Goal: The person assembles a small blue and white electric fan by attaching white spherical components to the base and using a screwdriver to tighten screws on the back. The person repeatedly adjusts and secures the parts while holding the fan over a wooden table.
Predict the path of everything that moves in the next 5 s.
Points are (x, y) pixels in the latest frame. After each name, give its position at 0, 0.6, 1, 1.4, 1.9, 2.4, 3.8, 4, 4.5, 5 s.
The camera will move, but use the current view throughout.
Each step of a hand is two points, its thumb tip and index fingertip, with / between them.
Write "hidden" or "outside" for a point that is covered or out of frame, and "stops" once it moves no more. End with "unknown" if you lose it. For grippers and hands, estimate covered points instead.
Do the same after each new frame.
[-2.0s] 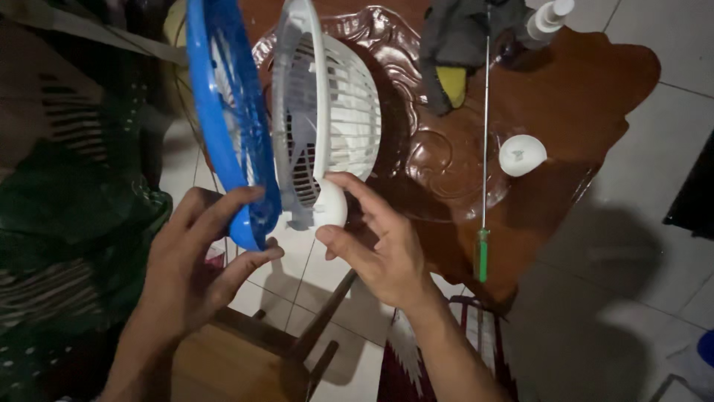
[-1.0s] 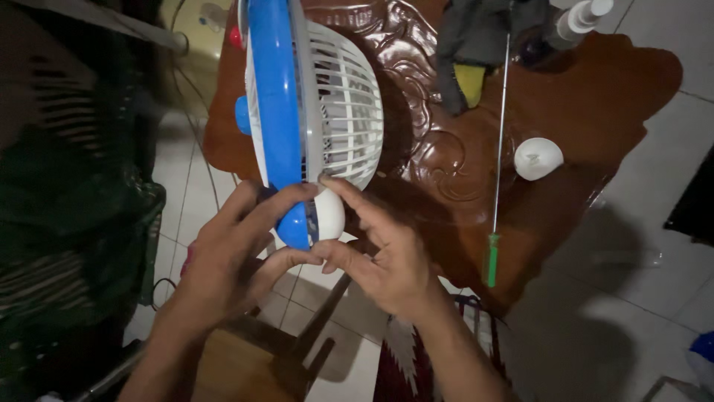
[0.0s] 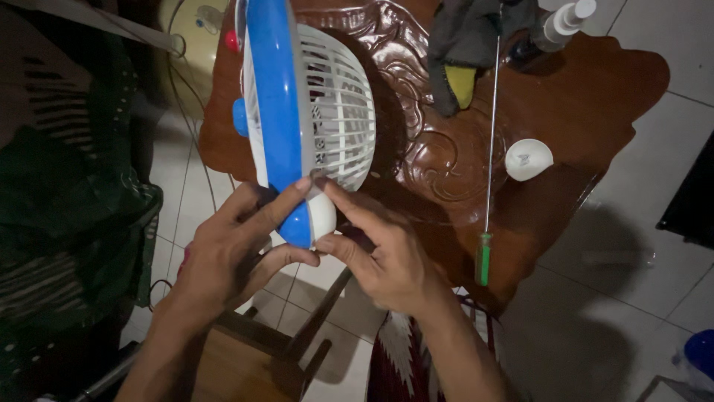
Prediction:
blue fan front cover with white grille: (274, 112) (284, 113) (288, 111) (295, 110) (299, 112) (321, 110) (336, 99) (339, 99) stops
white fan rear housing: (337, 115) (347, 114) (351, 112) (359, 113) (371, 118) (358, 118) (332, 134) (337, 131) (339, 129) (343, 131)
left hand: (312, 267)/(306, 181) (325, 265)/(326, 184) (330, 256)/(328, 174) (327, 245)/(338, 174) (342, 243)/(353, 175) (378, 228)/(393, 172) (298, 209)/(271, 162) (305, 204)/(274, 164) (308, 205)/(276, 167) (319, 213)/(285, 175)
right hand: (321, 243)/(325, 185) (338, 239)/(338, 178) (337, 242)/(343, 172) (340, 229)/(347, 168) (354, 223)/(359, 173) (402, 211)/(402, 166) (428, 179)/(415, 161) (433, 174)/(419, 159) (432, 170)/(422, 139) (436, 169)/(418, 140)

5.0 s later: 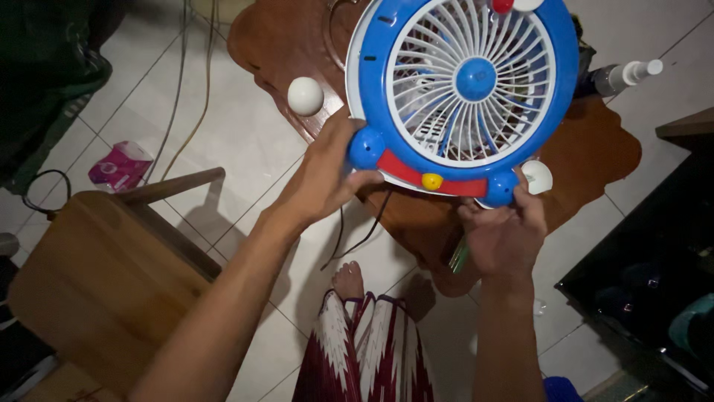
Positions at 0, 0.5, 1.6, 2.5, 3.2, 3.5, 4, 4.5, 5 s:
blue fan front cover with white grille: (471, 84) (463, 81) (458, 78) (446, 81) (443, 81) (439, 88) (436, 90) (443, 82) (441, 84)
white fan rear housing: (450, 112) (445, 112) (441, 109) (434, 114) (428, 111) (425, 120) (426, 120) (429, 113) (430, 112)
left hand: (378, 180)/(364, 125) (377, 181)/(361, 131) (381, 188)/(361, 136) (379, 190)/(354, 144) (364, 155)/(353, 137) (359, 157)/(348, 131) (386, 54)/(338, 12) (387, 37)/outside (380, 13)/outside
right hand: (520, 187)/(504, 154) (520, 189)/(517, 160) (501, 173)/(522, 138) (483, 170)/(523, 129) (512, 173)/(498, 153) (498, 167)/(497, 142) (514, 81)/(524, 64) (520, 79)/(532, 57) (546, 90)/(544, 71)

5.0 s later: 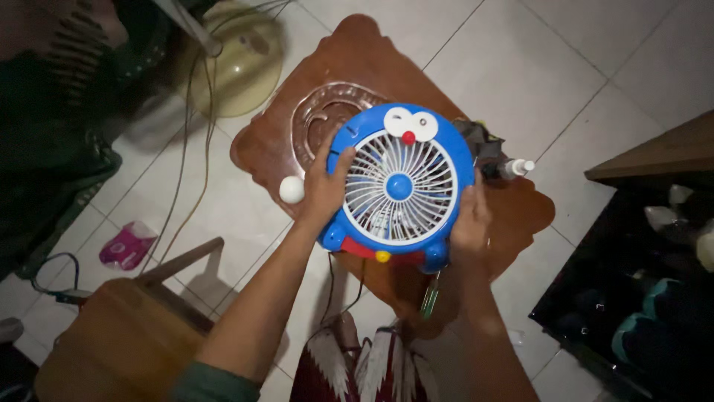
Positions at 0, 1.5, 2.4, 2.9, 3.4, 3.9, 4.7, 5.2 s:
blue fan front cover with white grille: (399, 186) (381, 166) (374, 197) (376, 203) (355, 241) (328, 256) (338, 263) (324, 257)
white fan rear housing: (394, 205) (424, 213) (420, 234) (427, 240) (348, 312) (376, 301) (380, 312) (365, 299)
white dome-shaped plastic cap: (291, 189) (291, 189) (291, 189) (291, 189) (291, 189) (282, 247) (294, 187) (289, 183)
left hand: (352, 151)/(337, 126) (339, 121)/(352, 120) (331, 149)/(351, 147) (333, 167)/(345, 159) (315, 186)/(323, 167) (286, 256)/(282, 233) (304, 171)/(299, 171) (290, 223)/(299, 206)
right hand: (470, 187)/(472, 170) (436, 201)/(443, 188) (372, 259)/(414, 255) (370, 267)/(402, 270) (379, 290)/(409, 302) (345, 306)/(375, 312) (330, 316)/(369, 318) (302, 307)/(346, 308)

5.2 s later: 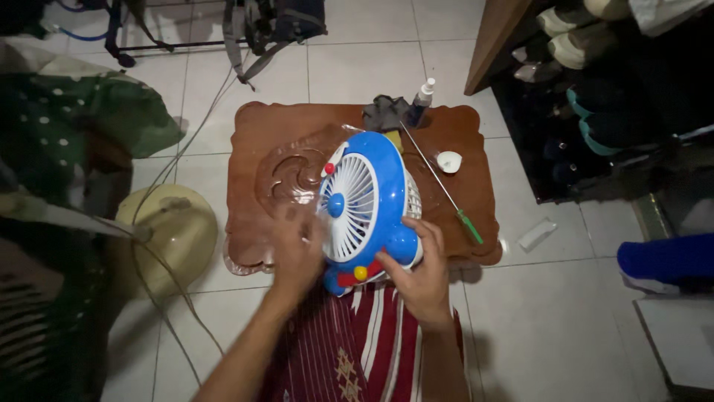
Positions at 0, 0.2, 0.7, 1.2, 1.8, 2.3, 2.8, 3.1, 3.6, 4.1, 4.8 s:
blue fan front cover with white grille: (360, 205) (356, 202) (347, 192) (345, 188) (346, 184) (335, 173) stops
white fan rear housing: (411, 203) (408, 201) (398, 194) (396, 192) (390, 190) (371, 175) (374, 171) stops
left hand: (320, 223)/(316, 208) (398, 278)/(403, 225) (382, 267)/(389, 217) (379, 267)/(386, 218) (375, 267)/(377, 220) (358, 256)/(351, 207) stops
right hand: (380, 257)/(405, 220) (382, 264)/(406, 219) (382, 274)/(397, 226) (380, 271)/(394, 225) (374, 270)/(387, 220) (357, 253)/(366, 210) (354, 251)/(368, 203) (362, 247)/(378, 202) (360, 247)/(373, 204) stops

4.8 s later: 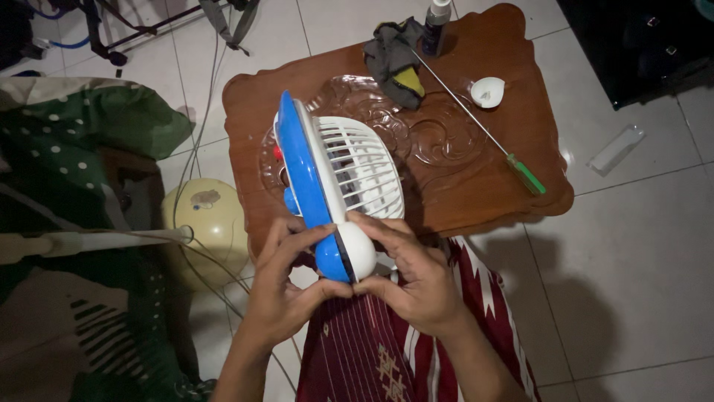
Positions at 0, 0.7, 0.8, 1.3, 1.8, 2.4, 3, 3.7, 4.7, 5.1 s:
blue fan front cover with white grille: (305, 184) (303, 182) (303, 182) (333, 186) (329, 196) (323, 209) (316, 201) (313, 201) (344, 184) (341, 179)
white fan rear housing: (359, 176) (357, 178) (358, 179) (402, 182) (396, 184) (392, 197) (320, 227) (316, 222) (346, 206) (343, 201)
white dome-shaped plastic cap: (297, 224) (297, 224) (297, 224) (297, 224) (297, 224) (297, 224) (297, 224) hidden (462, 225) (459, 214)
left hand: (352, 294)/(331, 228) (359, 292)/(334, 229) (364, 292)/(336, 230) (415, 278)/(394, 215) (407, 276)/(374, 213) (411, 262)/(369, 224) (418, 261)/(376, 220) (394, 252)/(373, 230) (416, 259)/(404, 226) (401, 248)/(393, 221)
right hand: (353, 287)/(358, 223) (366, 274)/(359, 219) (368, 275)/(362, 220) (426, 256)/(418, 211) (409, 256)/(409, 216) (425, 255)/(418, 218) (343, 241)/(351, 198) (293, 216)/(288, 203) (474, 250)/(467, 197) (458, 246)/(453, 191)

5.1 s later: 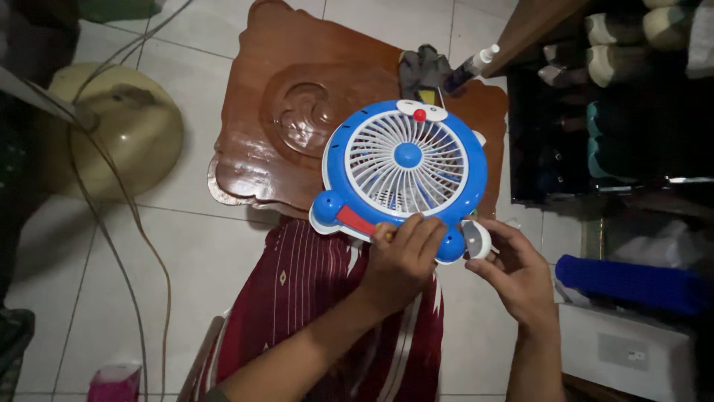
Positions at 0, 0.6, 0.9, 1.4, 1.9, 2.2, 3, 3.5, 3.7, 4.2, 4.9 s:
blue fan front cover with white grille: (406, 168) (403, 164) (401, 164) (405, 162) (407, 162) (406, 162) (408, 162) (406, 160) (408, 160) (417, 170) (424, 172)
white fan rear housing: (396, 186) (393, 183) (391, 183) (394, 182) (397, 182) (394, 182) (397, 182) (394, 179) (397, 179) (408, 188) (416, 193)
white dome-shaped plastic cap: (476, 240) (463, 235) (464, 235) (474, 235) (466, 238) (461, 239) (460, 236) (456, 236) (462, 237) (453, 250) (459, 243)
left hand: (429, 248)/(440, 224) (435, 246)/(438, 226) (436, 241)/(437, 224) (435, 245)/(438, 228) (437, 243)/(439, 230) (442, 246)/(438, 235) (444, 248)/(448, 231) (442, 246)/(454, 234) (442, 248)/(455, 233) (440, 256)/(455, 238) (434, 259)/(451, 230)
right hand: (470, 264)/(482, 221) (448, 257)/(466, 215) (455, 260)/(467, 219) (466, 257)/(482, 221) (454, 260)/(475, 226) (446, 256)/(469, 226) (445, 250)/(464, 225) (446, 249)/(463, 224) (440, 255)/(467, 224) (471, 241)/(447, 229) (452, 246)/(456, 226)

